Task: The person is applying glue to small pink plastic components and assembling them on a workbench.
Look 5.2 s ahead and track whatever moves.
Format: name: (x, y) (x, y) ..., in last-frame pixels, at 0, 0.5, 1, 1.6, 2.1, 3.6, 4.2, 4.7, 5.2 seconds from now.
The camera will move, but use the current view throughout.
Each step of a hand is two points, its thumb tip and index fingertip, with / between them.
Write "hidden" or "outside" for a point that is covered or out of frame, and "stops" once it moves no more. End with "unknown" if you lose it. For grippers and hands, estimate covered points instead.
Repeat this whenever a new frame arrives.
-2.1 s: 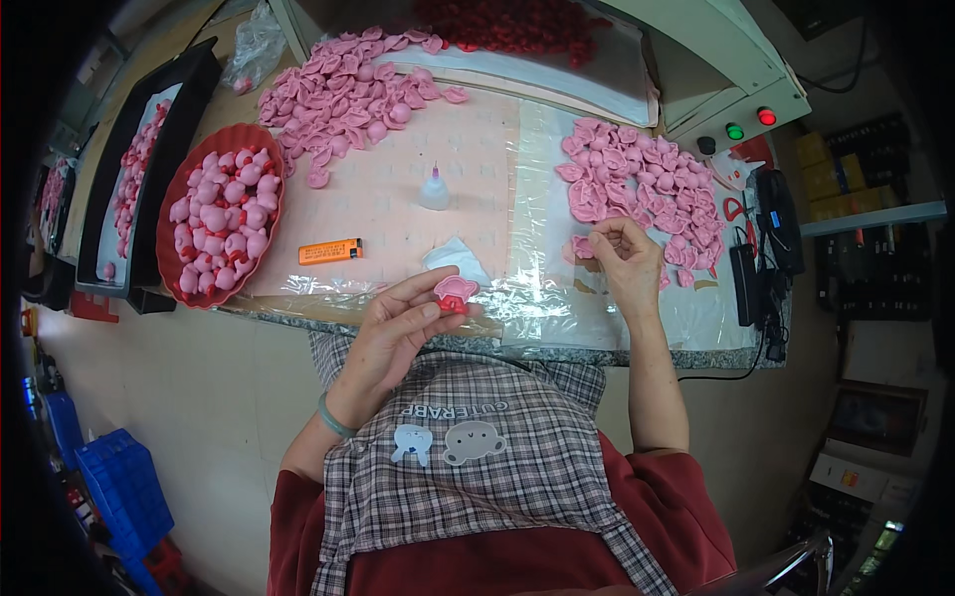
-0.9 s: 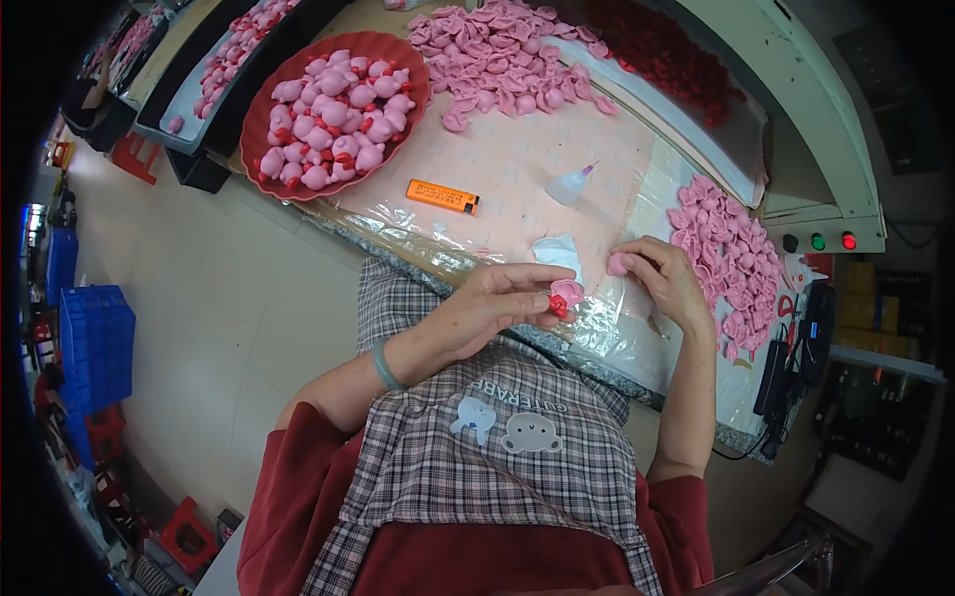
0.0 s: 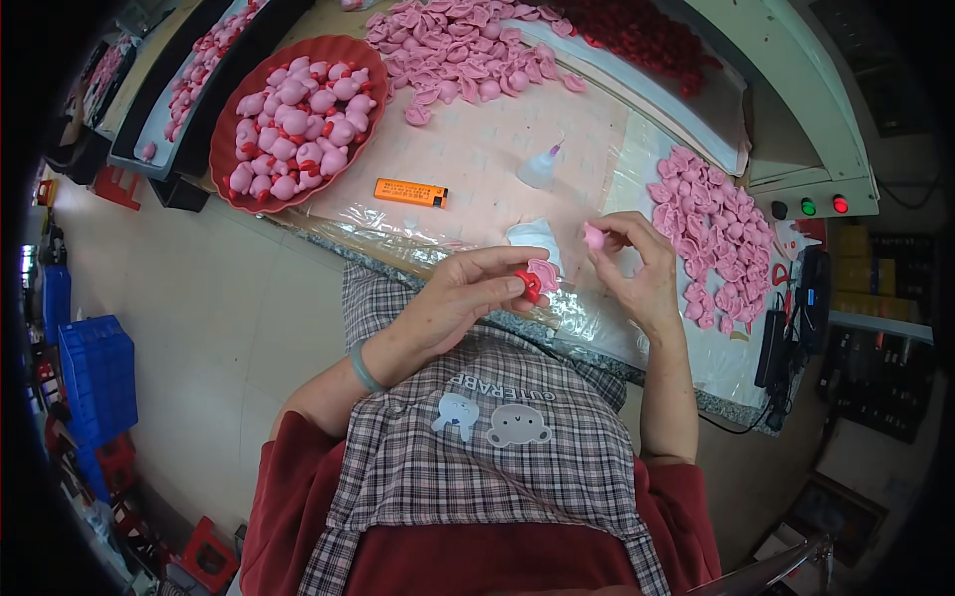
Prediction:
pink toy body half with red feet: (539, 279) (542, 290) (538, 291) (528, 273) (529, 274) (556, 293) (545, 283) (527, 276) (520, 279)
pink plastic shell half: (594, 237) (556, 283) (546, 284) (538, 268) (539, 269) (551, 283) (543, 273) (542, 275) (535, 276)
left hand: (520, 281)/(543, 254) (528, 290)/(541, 260) (529, 300)/(538, 266) (514, 263)/(531, 239) (517, 266)/(533, 242) (534, 302)/(530, 284) (529, 288)/(528, 272) (524, 289)/(537, 256) (520, 295)/(531, 260)
right hand: (597, 253)/(597, 228) (562, 300)/(564, 268) (557, 298)/(555, 273) (534, 288)/(541, 246) (537, 281)/(544, 249) (541, 308)/(553, 267) (540, 297)/(550, 258) (544, 289)/(552, 262) (544, 291)/(550, 270)

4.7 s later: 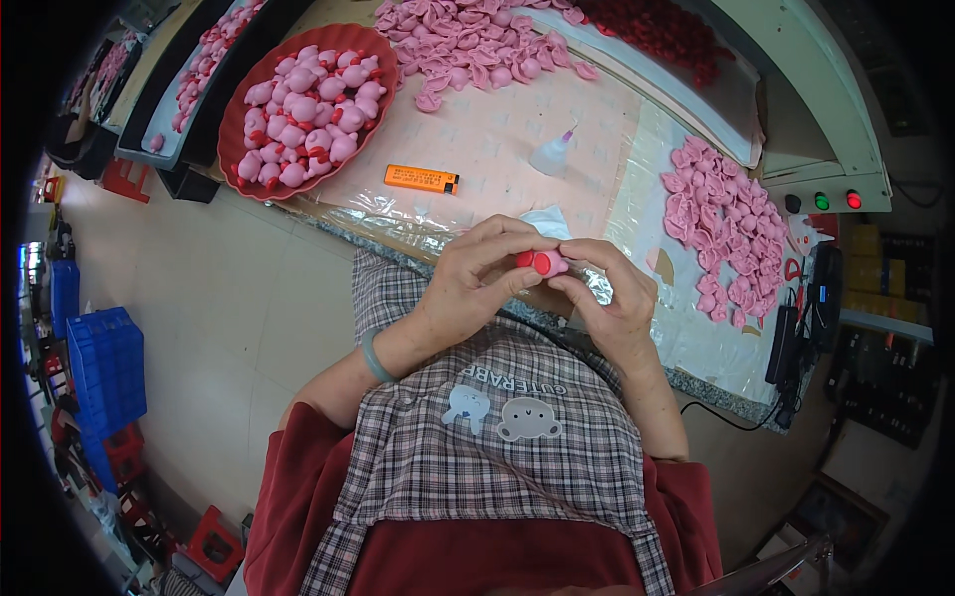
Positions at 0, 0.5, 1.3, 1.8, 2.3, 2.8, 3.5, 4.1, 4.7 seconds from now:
pink toy body half with red feet: (540, 264) (533, 266) (532, 266) (531, 266) (531, 266) (528, 266) (525, 266) (514, 252) (520, 256)
pink plastic shell half: (555, 262) (549, 264) (547, 264) (546, 265) (545, 266) (543, 265) (540, 264) (530, 250) (530, 250)

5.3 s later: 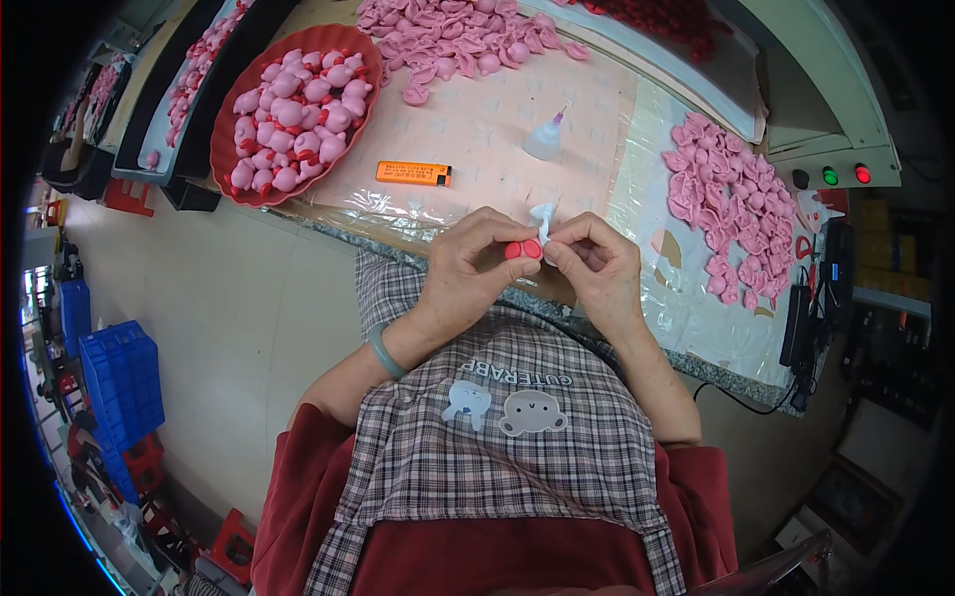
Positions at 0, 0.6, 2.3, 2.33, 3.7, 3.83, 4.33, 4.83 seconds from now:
white tissue: (543, 219) (540, 225) (547, 197) stops
left hand: (533, 264)/(532, 236) (526, 265)/(533, 237) (529, 270)/(530, 240) (530, 269)/(531, 240) (520, 247)/(525, 232) unknown
right hand: (547, 249)/(551, 244) (548, 241)/(553, 236) (555, 253)/(559, 248) (556, 253)/(559, 247) (528, 257)/(535, 223) stops

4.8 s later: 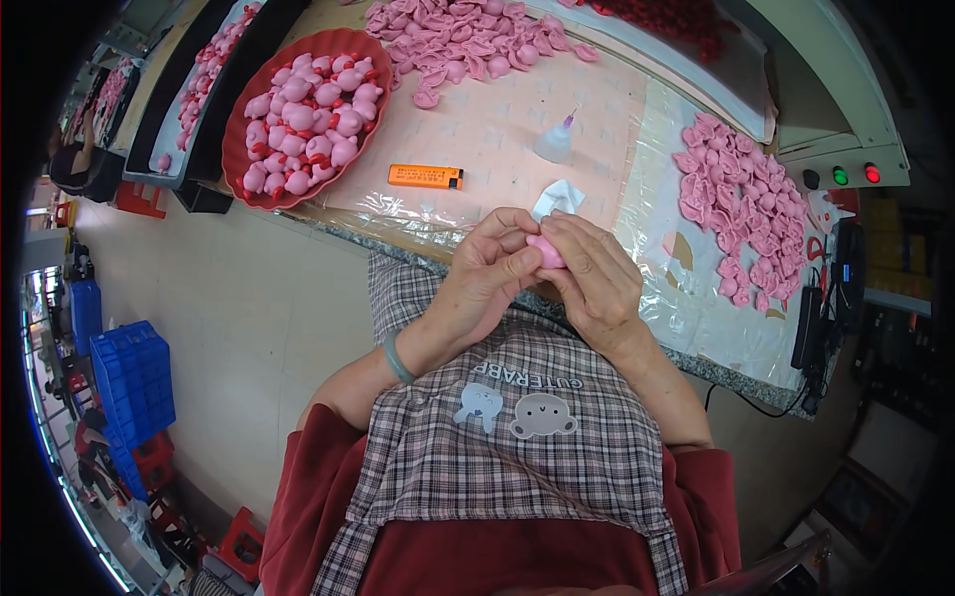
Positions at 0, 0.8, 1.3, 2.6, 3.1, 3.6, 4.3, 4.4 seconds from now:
pink plastic shell half: (548, 252) (543, 249) (535, 234) stops

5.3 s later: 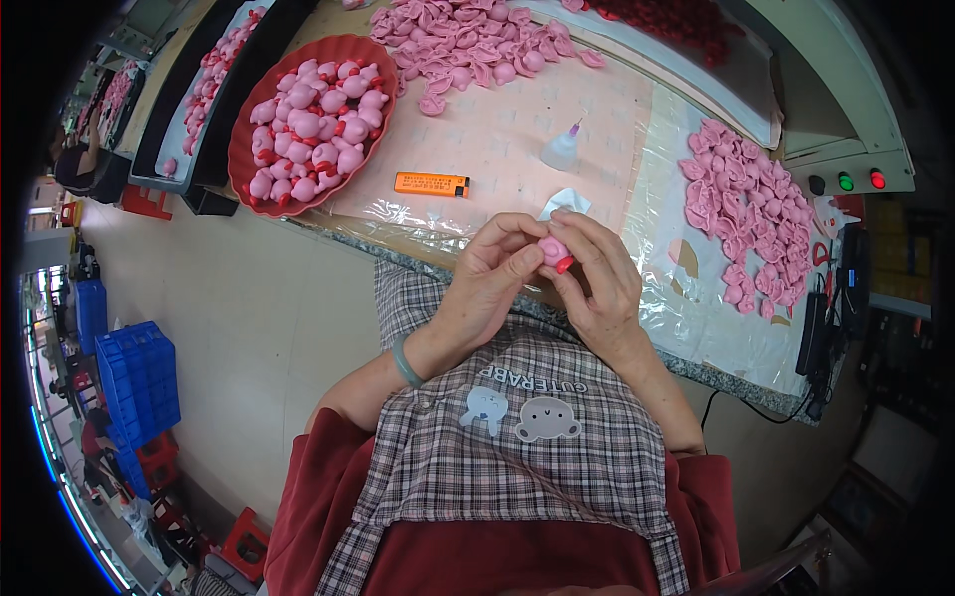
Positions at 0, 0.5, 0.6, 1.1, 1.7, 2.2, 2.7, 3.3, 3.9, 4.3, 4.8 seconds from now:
pink toy body half with red feet: (557, 256) (560, 263) (559, 264) (558, 264) (557, 253) (550, 251) (393, 145) hidden hidden hidden hidden
pink plastic shell half: (552, 249) (555, 256) (555, 257) (554, 258) (569, 256) (561, 257) (385, 142) hidden hidden hidden hidden
left hand: (532, 249)/(540, 228) (546, 269)/(548, 252) (546, 268)/(546, 253) (545, 266)/(542, 252) (541, 253)/(549, 226) (533, 254)/(545, 227) (401, 159)/(389, 128) (335, 87)/(340, 66) (275, 69)/(277, 48) (247, 107)/(244, 88) (255, 181)/(264, 170)
right hand: (549, 269)/(557, 226) (550, 272)/(554, 225) (550, 271)/(554, 227) (550, 271)/(553, 230) (562, 265)/(568, 229) (554, 268)/(564, 230) (580, 249)/(579, 207) (632, 227)/(628, 198) (663, 208)/(660, 183) (662, 203)/(659, 182) (654, 197)/(650, 179)

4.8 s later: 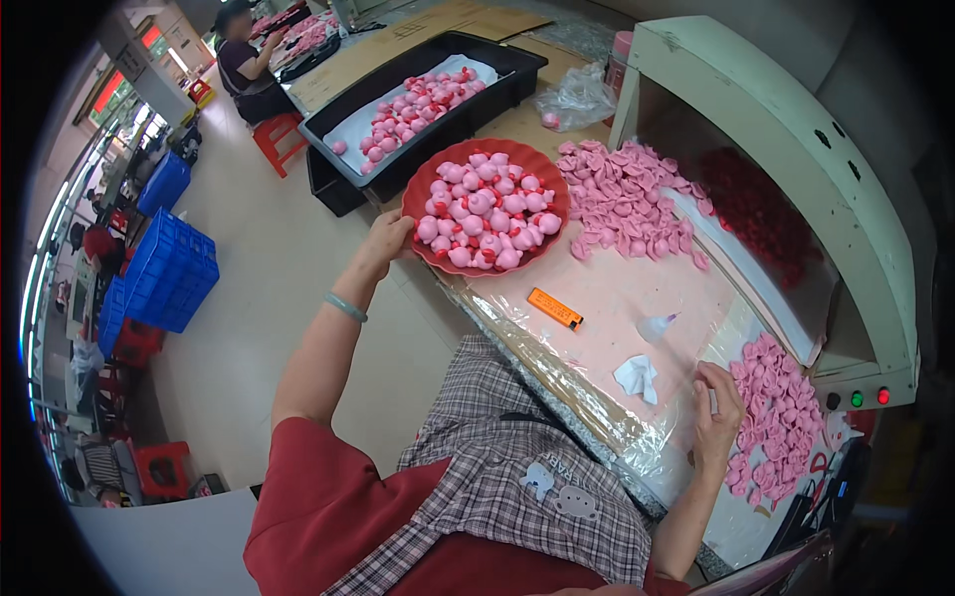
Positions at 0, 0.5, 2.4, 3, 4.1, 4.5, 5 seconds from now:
red scalloped plastic bowl: (485, 207) (489, 214) (359, 60) (346, 58) (489, 223) stops
heap of assembled pink and red toys: (486, 210) (492, 218) (388, 114) (394, 122) stops
left hand: (414, 217)/(422, 213) (423, 244)/(437, 230) (326, 68)/(323, 59) (295, 76)/(284, 51) (468, 235)/(472, 197) (647, 257)/(665, 246) (691, 267)/(701, 265)
right hand: (702, 382)/(705, 368) (702, 381)/(703, 367) (703, 379)/(700, 366) (710, 386)/(707, 375) (710, 383)/(711, 373) (722, 336)/(722, 324) (770, 287)/(773, 274)

